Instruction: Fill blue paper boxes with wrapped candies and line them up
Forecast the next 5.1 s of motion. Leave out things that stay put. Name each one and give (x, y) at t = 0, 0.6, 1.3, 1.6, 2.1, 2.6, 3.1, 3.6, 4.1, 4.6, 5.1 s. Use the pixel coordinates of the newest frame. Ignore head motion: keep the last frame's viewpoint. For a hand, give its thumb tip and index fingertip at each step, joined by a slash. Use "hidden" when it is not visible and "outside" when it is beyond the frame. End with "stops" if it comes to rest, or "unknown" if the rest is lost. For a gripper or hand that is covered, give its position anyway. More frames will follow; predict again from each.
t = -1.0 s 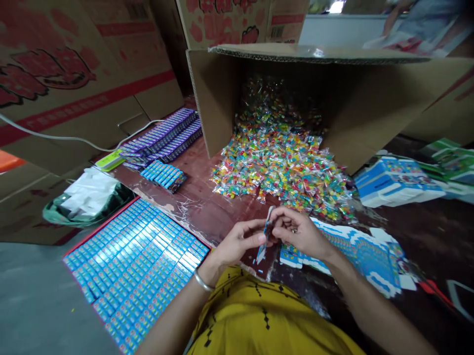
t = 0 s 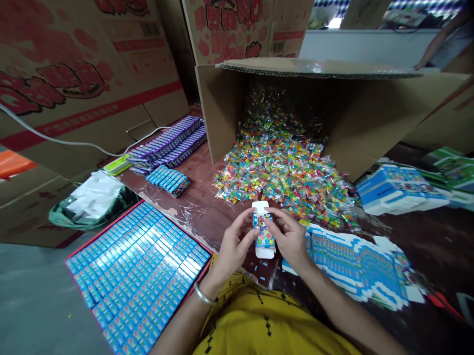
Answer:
small blue paper box: (263, 231) (263, 241) (262, 241) (260, 243) (262, 250) (254, 225) (268, 229) (264, 228) (265, 232) (266, 240) (262, 237)
left hand: (261, 231)/(257, 212) (260, 235)/(261, 223) (259, 237)/(253, 225) (259, 238)/(256, 218) (260, 241)/(259, 229) (244, 226)/(235, 220) (266, 239)/(265, 234) (267, 238)/(262, 222) (270, 242)/(262, 219) (269, 243)/(261, 226) (263, 241)/(254, 220)
right hand: (267, 222)/(265, 212) (264, 221)/(265, 226) (261, 221)/(266, 223) (261, 220)/(265, 226) (261, 233)/(262, 235) (300, 213)/(302, 208) (299, 198)/(300, 192) (277, 213)/(268, 209) (271, 223)/(267, 215) (267, 225)/(268, 218) (262, 222)/(264, 220)

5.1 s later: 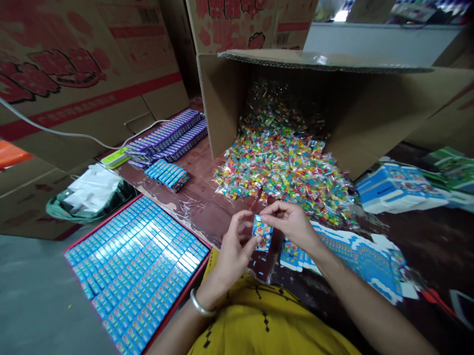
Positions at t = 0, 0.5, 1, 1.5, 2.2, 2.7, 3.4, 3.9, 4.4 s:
small blue paper box: (262, 233) (256, 229) (215, 200) (186, 181) stops
small blue paper box: (291, 252) (291, 252) (291, 252) (291, 252) (302, 238) (297, 223) (271, 224) (270, 225) (269, 236)
left hand: (262, 237)/(254, 215) (258, 230)/(253, 211) (216, 204)/(212, 203) (202, 190)/(193, 182) (290, 261)/(282, 234) (286, 244)/(276, 213) (266, 229)/(270, 221) (261, 226)/(248, 206) (262, 233)/(263, 219)
right hand: (262, 218)/(264, 216) (258, 248)/(254, 211) (256, 232)/(259, 196) (295, 218)/(293, 206) (295, 217)/(295, 219) (287, 209)/(288, 215) (276, 226)/(276, 218) (270, 220)/(268, 205) (269, 217)/(272, 221)

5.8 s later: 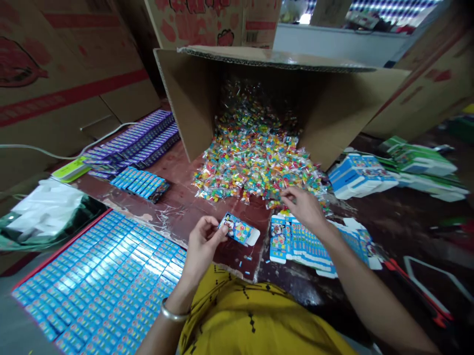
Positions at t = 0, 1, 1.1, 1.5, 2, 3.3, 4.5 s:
left hand: (228, 228)/(219, 226) (247, 235)/(249, 226) (247, 235)/(248, 227) (248, 234)/(247, 228) (244, 232)/(233, 210) (244, 233)/(231, 219) (234, 230)/(227, 219)
right hand: (278, 201)/(276, 201) (255, 202)/(253, 201) (253, 208)/(249, 208) (253, 203)/(254, 209) (252, 216)/(246, 207) (244, 220)/(244, 213) (236, 243)/(229, 211)

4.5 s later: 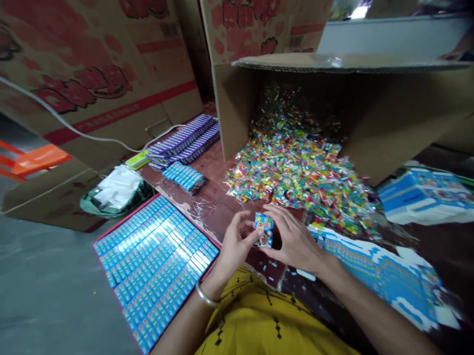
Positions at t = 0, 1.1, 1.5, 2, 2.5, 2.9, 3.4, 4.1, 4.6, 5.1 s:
small blue paper box: (264, 230) (203, 185) stops
small blue paper box: hidden (309, 250) (311, 239) (285, 231) (278, 229) (275, 231) (280, 240) (276, 246) (277, 245) (281, 249)
left hand: (265, 231)/(258, 219) (310, 271)/(296, 243) (313, 267)/(299, 233) (293, 243)/(295, 223) (281, 233)/(285, 231) (275, 233)/(262, 213) (276, 241)/(275, 219) (274, 239)/(264, 223) (276, 241)/(270, 217) (274, 240)/(273, 227)
right hand: (264, 244)/(262, 212) (319, 224)/(315, 225) (309, 217)/(313, 222) (295, 234)/(287, 220) (287, 228)/(287, 220) (280, 223)/(280, 212) (281, 226)/(276, 216) (273, 224)/(277, 225) (274, 219)/(280, 225) (281, 228)/(279, 228)

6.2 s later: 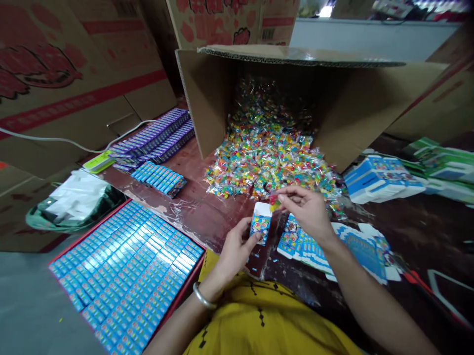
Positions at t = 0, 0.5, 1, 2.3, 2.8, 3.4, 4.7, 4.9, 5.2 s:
small blue paper box: (260, 226) (257, 223) (253, 222) (255, 226) (253, 228) (248, 225) (180, 189) stops
small blue paper box: (289, 238) (289, 238) (289, 238) (289, 238) (289, 238) (289, 238) (289, 238) (293, 229) (299, 229)
red and yellow wrapped candy: (274, 202) (256, 208) (251, 208) hidden hidden hidden hidden hidden hidden
left hand: (262, 234)/(262, 222) (258, 230)/(256, 220) (254, 231)/(250, 220) (259, 231)/(248, 213) (256, 232)/(245, 209) (248, 226)/(241, 207) (291, 253)/(279, 230) (288, 251)/(276, 229) (288, 250)/(279, 227)
right hand: (280, 196)/(277, 193) (263, 205)/(261, 207) (261, 205)/(258, 209) (259, 212)/(260, 212) (251, 212)/(254, 211) (249, 243)/(243, 206) (295, 213)/(293, 213) stops

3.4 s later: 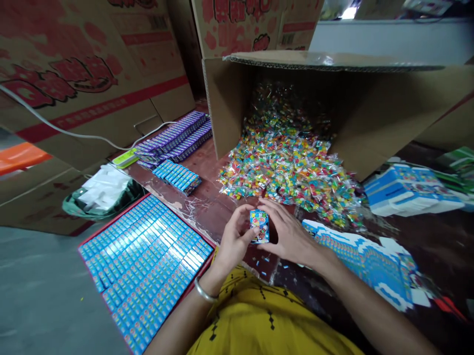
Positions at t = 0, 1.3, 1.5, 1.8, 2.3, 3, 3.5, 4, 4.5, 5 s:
small blue paper box: (259, 227) (194, 187) stops
small blue paper box: (301, 249) (301, 249) (309, 234) (316, 234) (319, 237) (301, 233) (285, 219) (281, 221) (277, 234) (266, 238)
left hand: (260, 227)/(253, 209) (302, 261)/(290, 235) (299, 258)/(287, 234) (299, 257)/(290, 232) (300, 255)/(296, 230) (290, 243)/(295, 226) (277, 226)/(280, 225) (269, 225)/(257, 203) (268, 229)/(267, 217) (265, 232)/(259, 217)
right hand: (260, 246)/(256, 208) (308, 219)/(305, 219) (307, 218)/(304, 215) (310, 218)/(305, 215) (310, 220)/(310, 220) (292, 237)/(286, 220) (285, 228)/(283, 217) (278, 219)/(277, 205) (276, 217)/(276, 221) (267, 220)/(271, 218)

